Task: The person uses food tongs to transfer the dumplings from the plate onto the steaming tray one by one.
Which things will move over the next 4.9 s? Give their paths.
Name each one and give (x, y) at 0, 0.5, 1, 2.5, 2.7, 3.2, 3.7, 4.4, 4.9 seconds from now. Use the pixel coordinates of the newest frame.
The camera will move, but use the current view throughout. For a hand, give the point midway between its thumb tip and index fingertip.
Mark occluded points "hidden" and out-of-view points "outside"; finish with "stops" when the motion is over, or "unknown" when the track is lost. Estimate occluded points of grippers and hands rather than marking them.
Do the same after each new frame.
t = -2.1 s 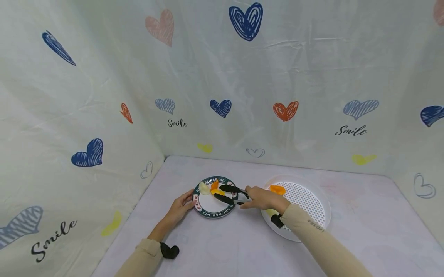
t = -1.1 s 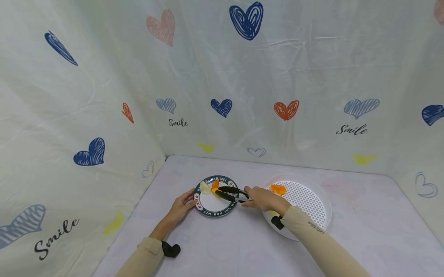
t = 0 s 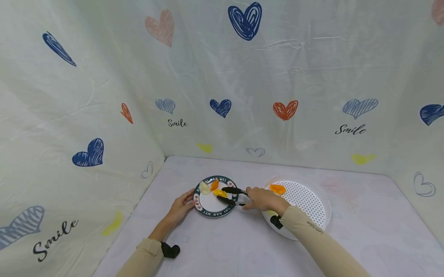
black-tipped metal tongs: (244, 198) (245, 198) (254, 194) (298, 199) (303, 201) (313, 207) (317, 211) stops
yellow dumpling: (220, 193) (221, 192) (226, 187) (268, 186) (271, 188) (280, 193) (283, 198) (284, 202) (284, 203)
right hand: (244, 206) (244, 204) (251, 199) (298, 205) (303, 207) (314, 213) (318, 216) (318, 218) (319, 221)

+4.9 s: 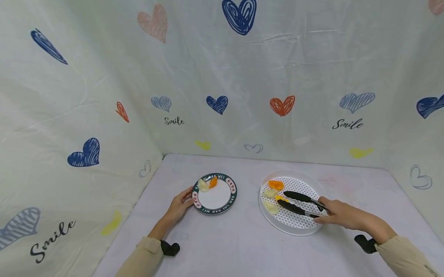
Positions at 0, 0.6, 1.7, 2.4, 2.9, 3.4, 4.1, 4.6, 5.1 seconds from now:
black-tipped metal tongs: (316, 209) (306, 203) (260, 187) (239, 185) (236, 186) (236, 186) (237, 186) (239, 186) (244, 186)
right hand: (317, 216) (305, 209) (259, 192) (237, 190) (234, 189) (234, 191) (236, 191) (237, 190) (244, 191)

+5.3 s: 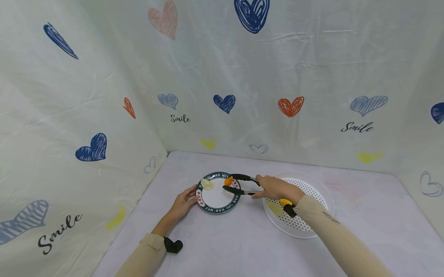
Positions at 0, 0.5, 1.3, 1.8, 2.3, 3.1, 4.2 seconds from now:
black-tipped metal tongs: (254, 187) (266, 189) (293, 190) (312, 196) (321, 202) (325, 205) (309, 192)
orange dumpling: (228, 182) (238, 183) (263, 180) (282, 184) (292, 189) (295, 193) (298, 199)
right hand: (253, 192) (265, 194) (293, 196) (314, 203) (324, 208) (327, 211) (308, 198)

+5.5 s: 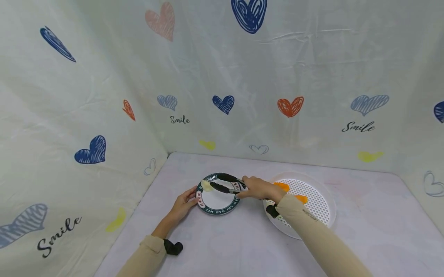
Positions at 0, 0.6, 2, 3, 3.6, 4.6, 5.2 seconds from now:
black-tipped metal tongs: (239, 187) (232, 189) (234, 189) (259, 193) (279, 200) (319, 219) (331, 226)
pale white dumpling: (207, 185) (207, 185) (208, 184) (227, 184) (242, 188) (278, 203) (289, 214)
right hand: (238, 193) (230, 196) (230, 193) (258, 199) (277, 204) (320, 225) (333, 232)

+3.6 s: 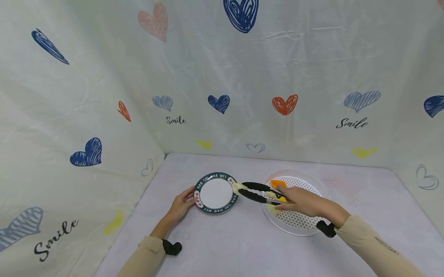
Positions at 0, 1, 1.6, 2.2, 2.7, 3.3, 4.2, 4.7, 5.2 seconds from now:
black-tipped metal tongs: (275, 197) (315, 215) (327, 222) (328, 219) (327, 216) (326, 213) (306, 206) (288, 208) (268, 211)
pale white dumpling: (239, 187) (275, 201) (286, 211) (288, 212) stops
right hand: (274, 201) (316, 221) (329, 228) (331, 225) (331, 221) (328, 218) (307, 209) (288, 210) (270, 210)

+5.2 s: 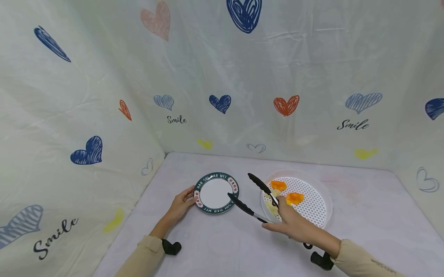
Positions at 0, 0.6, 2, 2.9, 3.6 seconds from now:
black-tipped metal tongs: (268, 212) (249, 214) (236, 212) stops
right hand: (270, 210) (246, 213) (233, 213) stops

